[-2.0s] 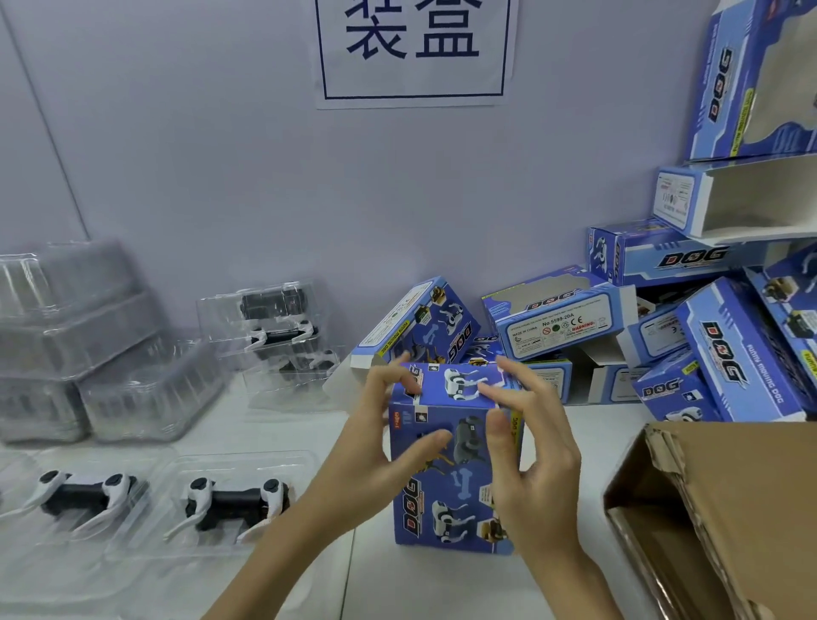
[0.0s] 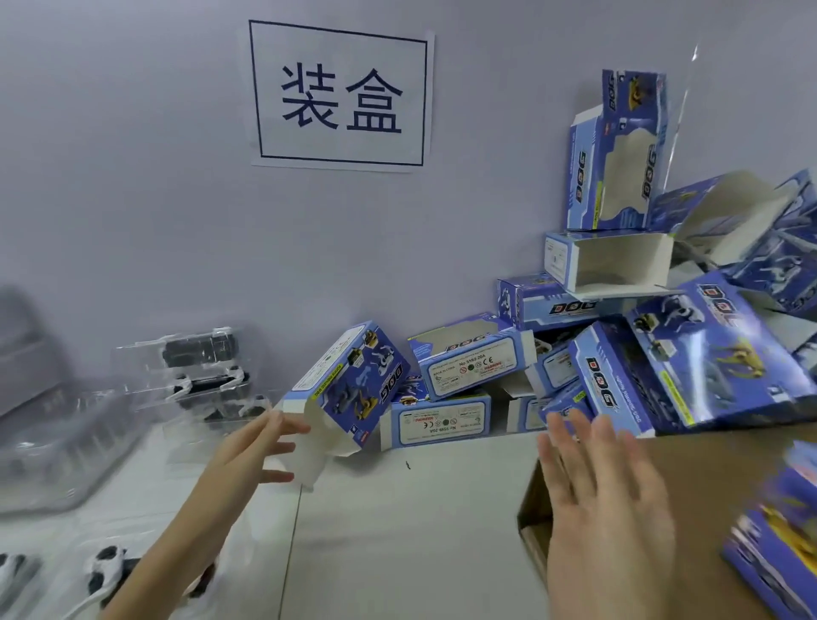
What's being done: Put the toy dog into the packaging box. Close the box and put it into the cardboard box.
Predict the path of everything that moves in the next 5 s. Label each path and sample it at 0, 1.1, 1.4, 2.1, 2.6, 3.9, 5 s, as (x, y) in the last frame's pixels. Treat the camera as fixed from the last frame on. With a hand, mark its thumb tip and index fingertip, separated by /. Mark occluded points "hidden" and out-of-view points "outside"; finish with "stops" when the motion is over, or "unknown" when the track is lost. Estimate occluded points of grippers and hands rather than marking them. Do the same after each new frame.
blue DOG box with white dog on flap: (347, 390) (305, 412) (345, 403) (348, 408) (357, 434) (389, 458) (386, 461)
left hand: (278, 414)/(308, 430) (270, 413)/(263, 406) (278, 415)/(278, 363) (326, 419)/(314, 382) (346, 438)/(319, 390) (369, 516)/(334, 460) (276, 530)/(235, 478)
right hand: (637, 441)/(639, 414) (354, 437)/(344, 430) (416, 412)/(406, 415) (432, 401)/(433, 375) (398, 503)/(419, 422) (433, 468)/(428, 443) (409, 484)/(436, 417)

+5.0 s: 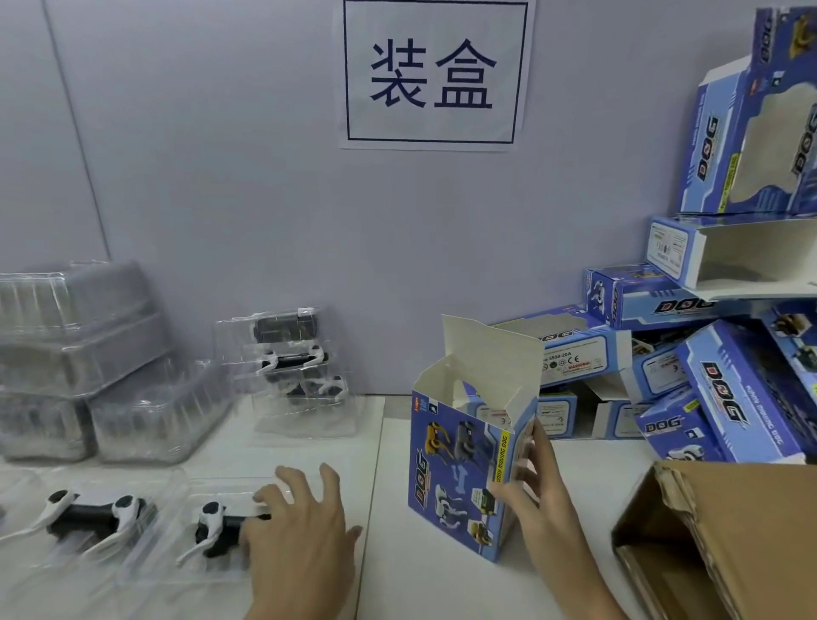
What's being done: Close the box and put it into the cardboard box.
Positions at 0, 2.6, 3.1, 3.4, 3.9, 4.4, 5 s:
blue DOG box with white dog on flap: (470, 454) hidden hidden (448, 499) (450, 507) (453, 511) (457, 515)
toy dog in clear plastic tray: (236, 534) hidden hidden hidden (556, 429) (511, 317) (485, 344)

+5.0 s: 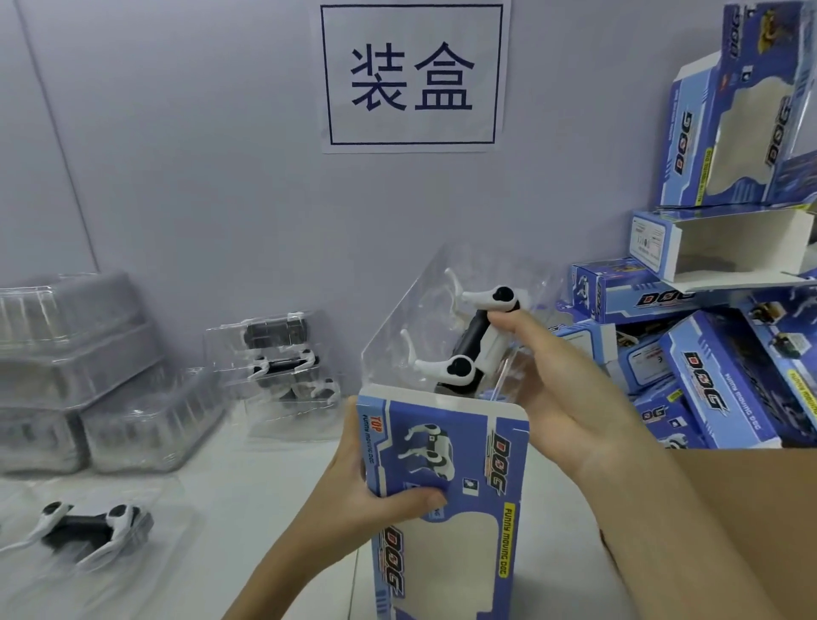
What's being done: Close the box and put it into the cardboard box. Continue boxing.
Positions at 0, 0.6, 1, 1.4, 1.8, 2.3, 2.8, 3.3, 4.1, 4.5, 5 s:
blue DOG box with white dog on flap: (443, 511) (448, 508) (442, 505) (445, 493) (446, 494) (452, 492) (427, 500) (443, 491) (465, 514) stops
toy dog in clear plastic tray: (466, 343) (491, 343) (460, 354) (451, 512) (448, 537) (454, 547) (425, 428) (440, 428) hidden hidden hidden
left hand: (439, 493)/(405, 422) (444, 486)/(406, 413) (432, 470)/(394, 402) (444, 451)/(402, 399) (441, 456)/(409, 398) (449, 471)/(433, 414) (365, 425)/(383, 381) (407, 447)/(390, 394) (432, 454)/(397, 420) (432, 453)/(430, 429) (436, 445)/(449, 434)
right hand: (486, 317)/(473, 318) (507, 371)/(510, 315) (500, 386)/(506, 324) (468, 435)/(507, 369) (476, 439)/(475, 399) (490, 440)/(477, 401) (422, 479)/(479, 394) (479, 454)/(514, 375) (532, 433)/(529, 425) (514, 437)/(507, 406) (507, 435)/(494, 416)

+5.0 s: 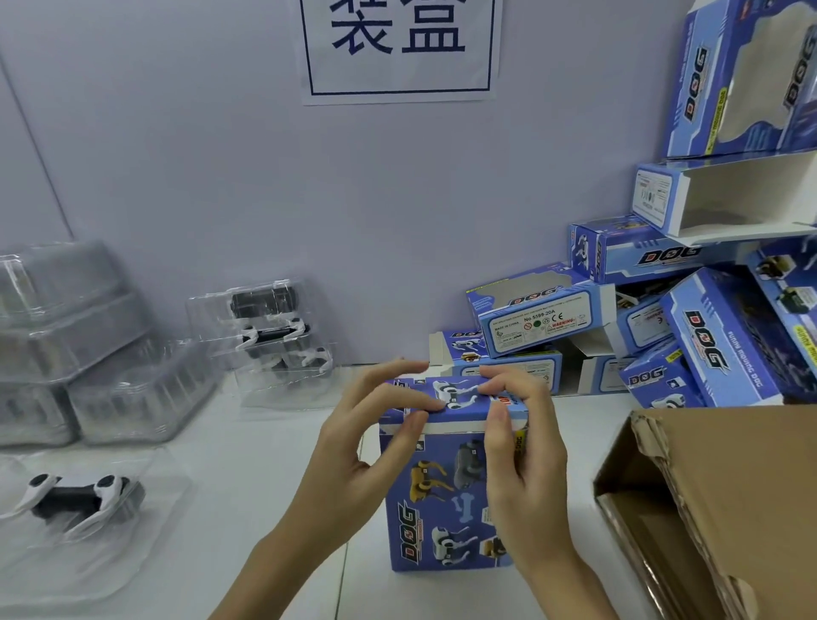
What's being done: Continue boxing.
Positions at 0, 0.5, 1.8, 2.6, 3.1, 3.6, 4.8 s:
blue DOG box with white dog on flap: (452, 476) (451, 477) (418, 424) (405, 435) (377, 439) (550, 301) hidden
toy dog in clear plastic tray: hidden hidden hidden (408, 429) (385, 426) (550, 291) hidden
left hand: (423, 409)/(438, 397) (436, 426)/(438, 402) (310, 365)/(359, 382) (352, 447)/(361, 383) (327, 424)/(331, 348) (275, 370)/(323, 363) (376, 445)/(370, 471)
right hand: (498, 397)/(486, 379) (499, 410)/(482, 391) (467, 462)/(444, 387) (468, 419)/(464, 381) (436, 435)/(472, 368) (560, 377)/(605, 342) (503, 346)/(495, 274)

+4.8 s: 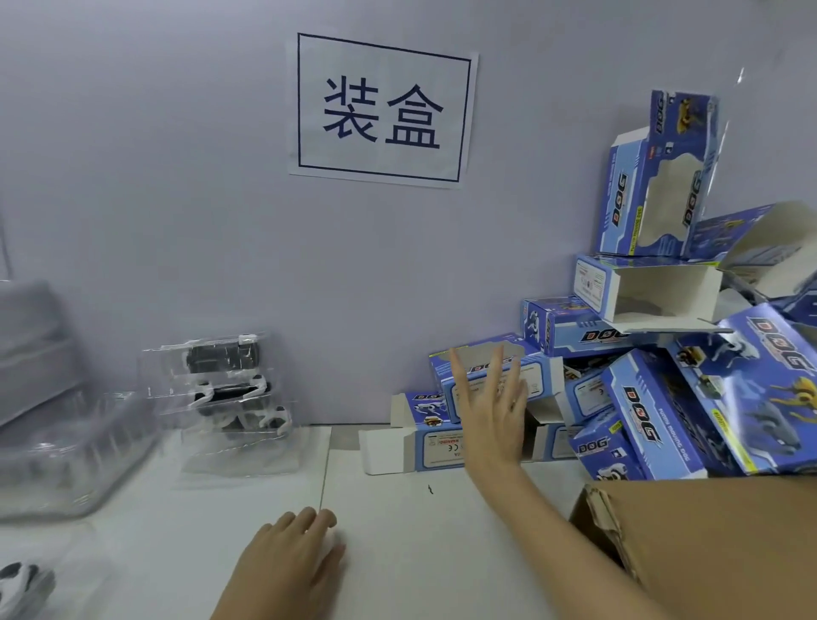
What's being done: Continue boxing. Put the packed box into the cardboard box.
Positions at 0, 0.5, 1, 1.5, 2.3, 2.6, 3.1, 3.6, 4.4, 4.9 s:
blue DOG box with yellow dog on flap: (495, 375) (463, 355) (449, 409) (448, 436) (388, 511) (402, 515) (422, 521) (415, 512) (446, 502) (436, 507)
toy dog in clear plastic tray: (19, 591) (19, 591) (19, 591) (19, 591) (19, 591) (19, 591) (19, 591) (19, 591) (19, 591) (243, 536)
left hand: (342, 520)/(330, 548) (342, 581)/(326, 575) (355, 477)/(350, 478) (390, 490)/(338, 472) (352, 450)/(299, 403) (390, 490)/(341, 420) (360, 475)/(362, 433) (439, 536)/(351, 437) (366, 565)/(318, 453) (324, 538)/(311, 495)
right hand: (466, 412)/(462, 344) (469, 390)/(477, 340) (443, 456)/(483, 424) (430, 500)/(415, 478) (499, 476)/(494, 460) (374, 555)/(454, 444) (443, 503)/(454, 474) (495, 474)/(442, 470) (463, 500)/(497, 429) (469, 484)/(511, 416)

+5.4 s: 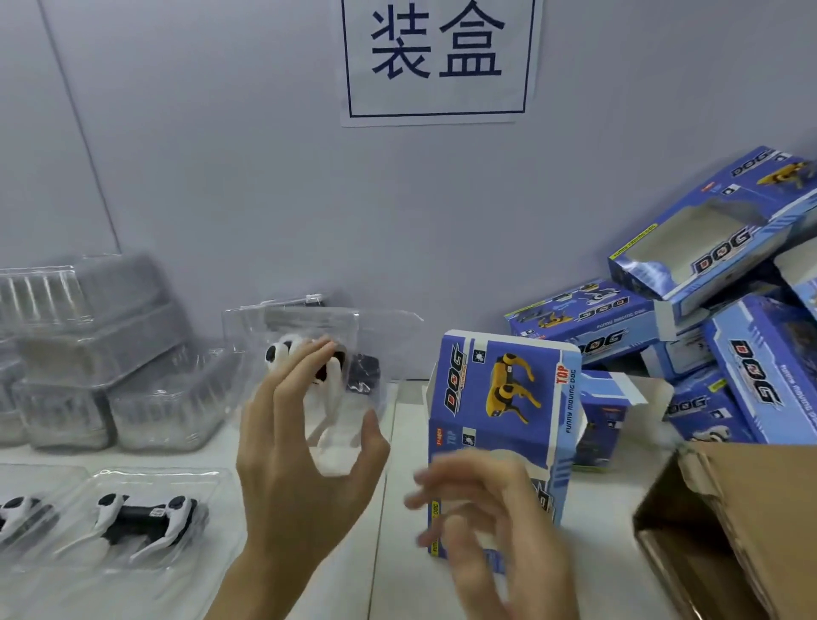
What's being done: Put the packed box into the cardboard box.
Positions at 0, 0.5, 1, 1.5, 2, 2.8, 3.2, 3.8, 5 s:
blue DOG box with yellow dog on flap: (502, 441) (502, 441) (502, 441) (504, 466) (495, 467) (507, 471) (503, 469) (501, 469) (496, 464)
toy dog in clear plastic tray: (322, 371) (346, 355) (638, 237) (619, 216) (508, 302) (565, 322) (532, 313) (552, 327) (498, 511)
left hand: (364, 408)/(329, 353) (442, 478)/(367, 394) (462, 425)/(417, 343) (473, 444)/(475, 393) (467, 449)/(418, 393) (478, 450)/(432, 387) (469, 439)/(434, 406) (465, 436)/(435, 404) (468, 446)/(432, 373)
right hand: (410, 512)/(426, 465) (361, 437)/(410, 363) (661, 291)/(619, 299) (639, 245)/(591, 275) (538, 280)/(532, 304) (544, 329)/(496, 295) (504, 321)/(524, 237) (563, 408)/(568, 349) (527, 430)/(516, 392)

